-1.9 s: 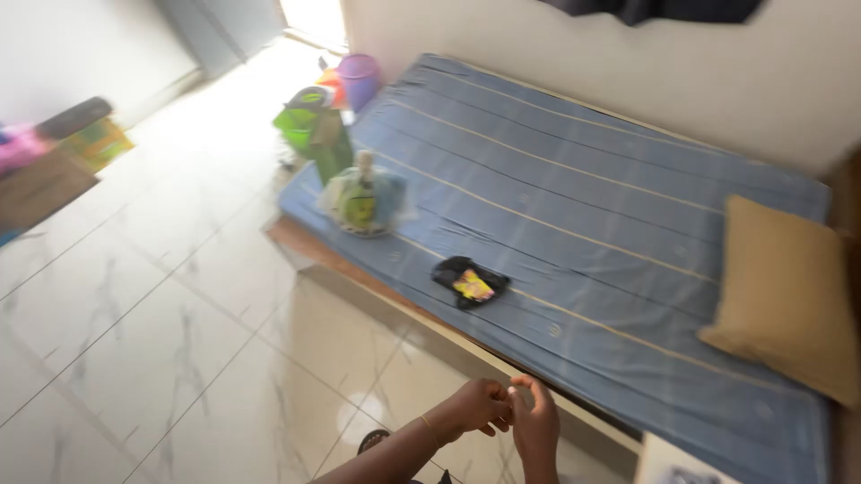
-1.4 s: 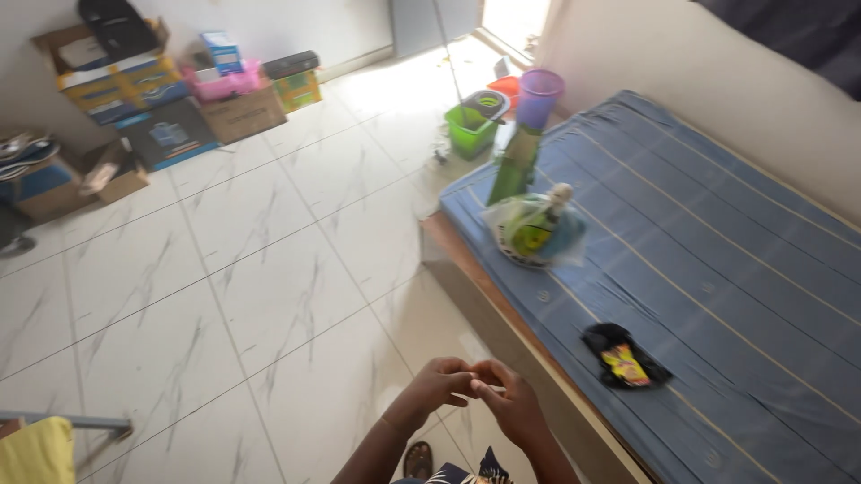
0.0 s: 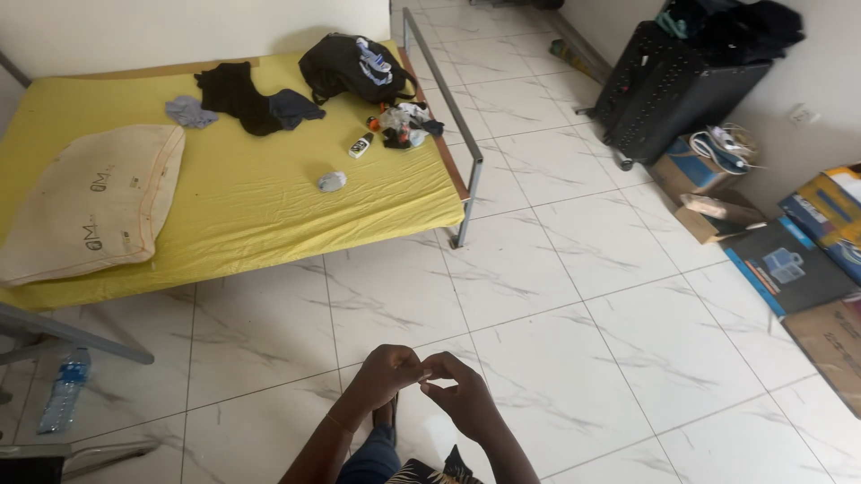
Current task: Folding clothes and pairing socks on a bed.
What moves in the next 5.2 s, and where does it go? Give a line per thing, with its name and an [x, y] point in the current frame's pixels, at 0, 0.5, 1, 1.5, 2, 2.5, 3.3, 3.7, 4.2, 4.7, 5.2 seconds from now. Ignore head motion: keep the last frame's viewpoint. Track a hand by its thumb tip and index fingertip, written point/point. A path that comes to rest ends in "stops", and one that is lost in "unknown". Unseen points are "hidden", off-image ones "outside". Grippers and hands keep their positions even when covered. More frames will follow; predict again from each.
black printed T-shirt: [238, 95] [238, 95] [238, 95] [238, 95] [238, 95] [238, 95] [208, 94] [178, 51] [228, 79] [284, 84] [211, 86]
left hand: [428, 372]/[417, 379] [370, 270]/[359, 279] [334, 207]/[329, 216] [298, 161]/[300, 170] [271, 129]/[271, 138] [267, 153]/[262, 151] [245, 118]/[239, 114] outside outside [231, 4]/[231, 4] outside
right hand: [424, 385]/[427, 365] [363, 275]/[364, 267] [331, 206]/[331, 206] [296, 151]/[296, 153] [257, 127]/[260, 119] [235, 118]/[238, 108] [245, 116]/[247, 110] [231, 74]/[247, 58] [243, 59]/[245, 63] outside/[222, 2] [234, 59]/[229, 55]

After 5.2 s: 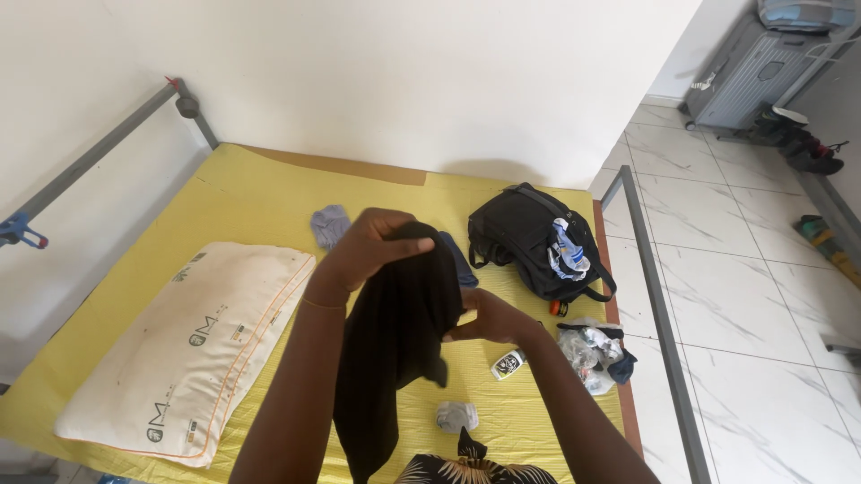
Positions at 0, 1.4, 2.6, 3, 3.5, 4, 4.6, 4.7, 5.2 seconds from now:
black printed T-shirt: [397, 323] [438, 310] [426, 321] [416, 316] [414, 297] [436, 305] [442, 288] [440, 287] [457, 286]
left hand: [428, 246]/[423, 249] [347, 256]/[350, 257] [430, 267]/[431, 253] [423, 256]/[418, 245] [399, 236]/[384, 227] [390, 256]/[383, 255] [440, 214]/[435, 218] [445, 220]/[439, 218] [434, 312]/[432, 266]
right hand: [446, 345]/[440, 322] [512, 255]/[509, 251] [451, 290]/[449, 263] [469, 297]/[458, 277] [470, 279]/[463, 276] [470, 300]/[473, 288] [438, 283]/[444, 250] [433, 276]/[449, 247] [472, 257]/[468, 219]

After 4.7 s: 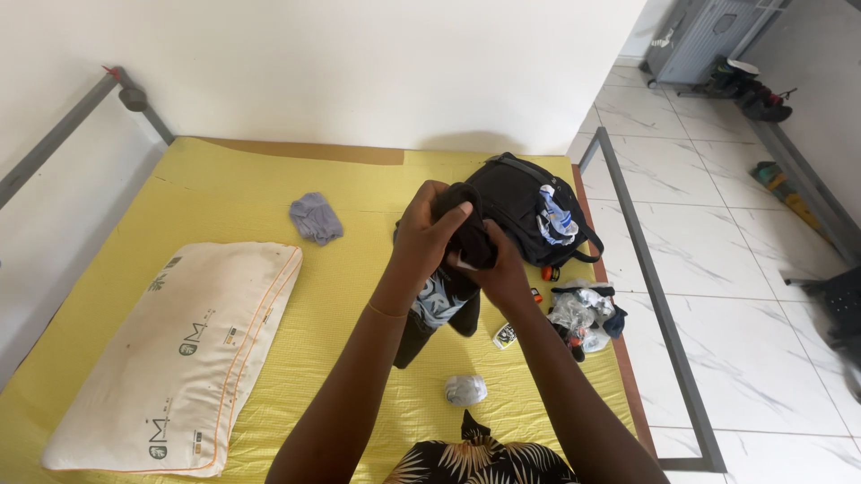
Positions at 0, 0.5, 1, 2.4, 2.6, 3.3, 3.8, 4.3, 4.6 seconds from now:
black printed T-shirt: [451, 273] [465, 267] [523, 289] [848, 368] outside [735, 357] [695, 311] [687, 338] [708, 300]
left hand: [465, 204]/[457, 203] [457, 299]/[448, 253] [497, 347]/[514, 310] [705, 415]/[705, 402] [728, 399]/[725, 381] [659, 366]/[685, 344] [646, 323]/[659, 297] [636, 294]/[646, 287] [649, 290]/[638, 270]
right hand: [451, 263]/[464, 231] [487, 239]/[481, 201] [549, 229]/[549, 199] [853, 369]/[849, 357] [847, 355]/[847, 336] [711, 287]/[708, 290] [721, 312]/[665, 312] [675, 299]/[667, 288] [702, 307]/[748, 266]

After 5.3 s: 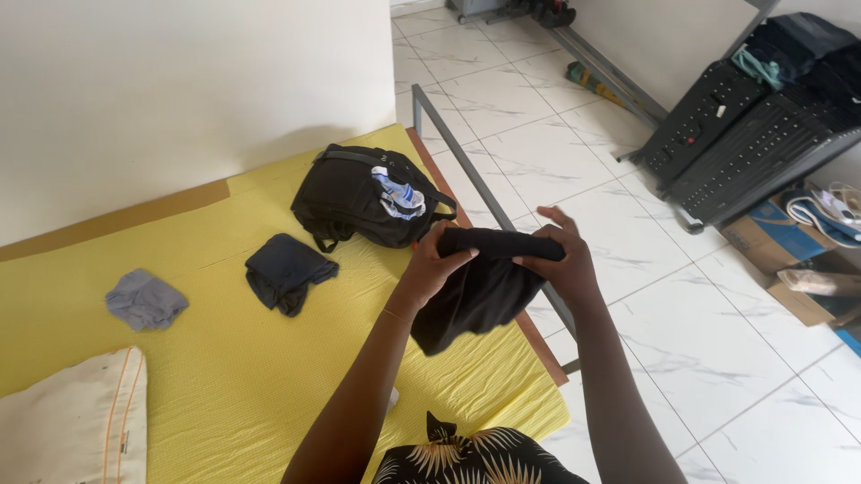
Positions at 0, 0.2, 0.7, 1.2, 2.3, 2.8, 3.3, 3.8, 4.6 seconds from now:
black printed T-shirt: [482, 282] [501, 302] [568, 336] [578, 313] [573, 304] [571, 333] stops
navy blue shirt: [288, 273] [288, 273] [288, 273] [288, 273] [288, 273] [288, 273] [288, 273] [277, 274] [242, 330]
left hand: [476, 252]/[466, 240] [493, 257]/[485, 247] [548, 346]/[545, 331] [552, 311]/[544, 304] [538, 327]/[523, 304] [417, 352]/[409, 339] [305, 360]/[301, 353] [303, 386]/[305, 380] [258, 368]/[222, 347]
right hand: [517, 263]/[529, 248] [540, 291]/[545, 234] [591, 329]/[589, 313] [606, 313]/[603, 308] [565, 308]/[570, 273] [419, 343]/[417, 306] [316, 331]/[310, 321] [288, 304]/[289, 304] [257, 355]/[249, 343]

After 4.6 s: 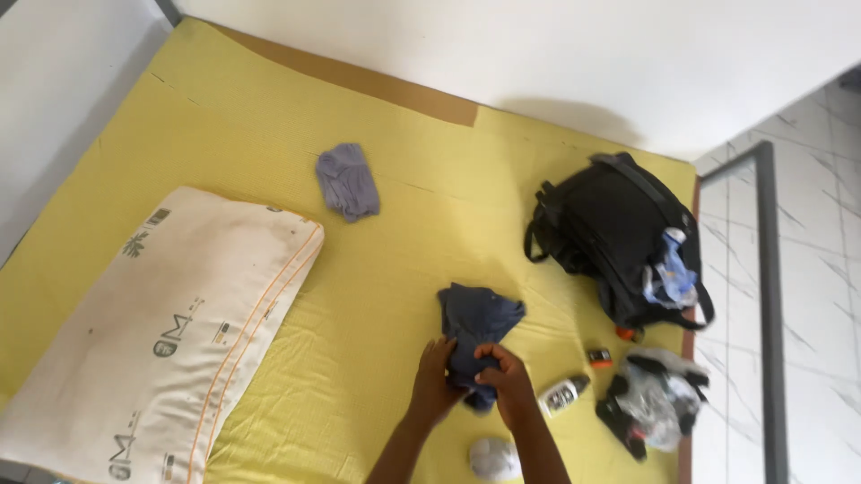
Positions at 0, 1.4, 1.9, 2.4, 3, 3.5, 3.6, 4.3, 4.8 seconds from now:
navy blue shirt: [476, 336] outside outside outside [608, 432] [661, 481] [650, 468] outside outside
left hand: [465, 381]/[447, 336] outside outside outside [688, 482]/outside [613, 420]/[616, 405] [599, 378]/[592, 380] outside outside
right hand: [481, 379]/[477, 356] outside/[753, 466] outside outside/[665, 474] [704, 439]/[713, 416] outside outside outside/[753, 467] outside

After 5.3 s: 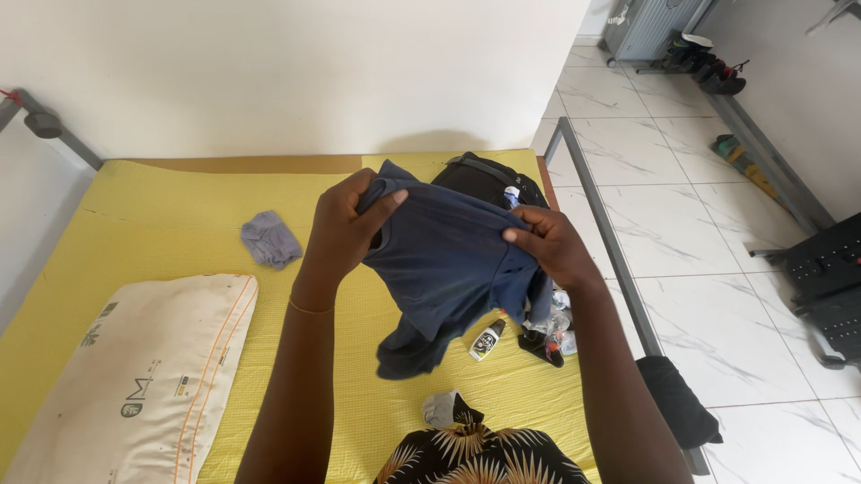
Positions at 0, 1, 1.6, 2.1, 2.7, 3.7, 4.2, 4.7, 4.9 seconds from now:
navy blue shirt: [444, 262] [469, 249] [457, 253] [506, 299] [500, 285] [590, 338] [677, 427] [694, 399] [676, 391]
left hand: [403, 195]/[373, 214] [486, 218]/[484, 199] [452, 303]/[451, 264] [476, 338]/[497, 303] [478, 202]/[517, 219] [570, 387]/[573, 349] [622, 444]/[622, 440] [672, 398]/[661, 396] [656, 388]/[635, 352]
right hand: [506, 227]/[502, 230] [471, 230]/[475, 202] [486, 195]/[469, 181] [574, 189]/[566, 189] [567, 253]/[515, 246] [597, 342]/[598, 320] [701, 428]/[697, 417] [741, 381]/[731, 377] [695, 378]/[728, 376]

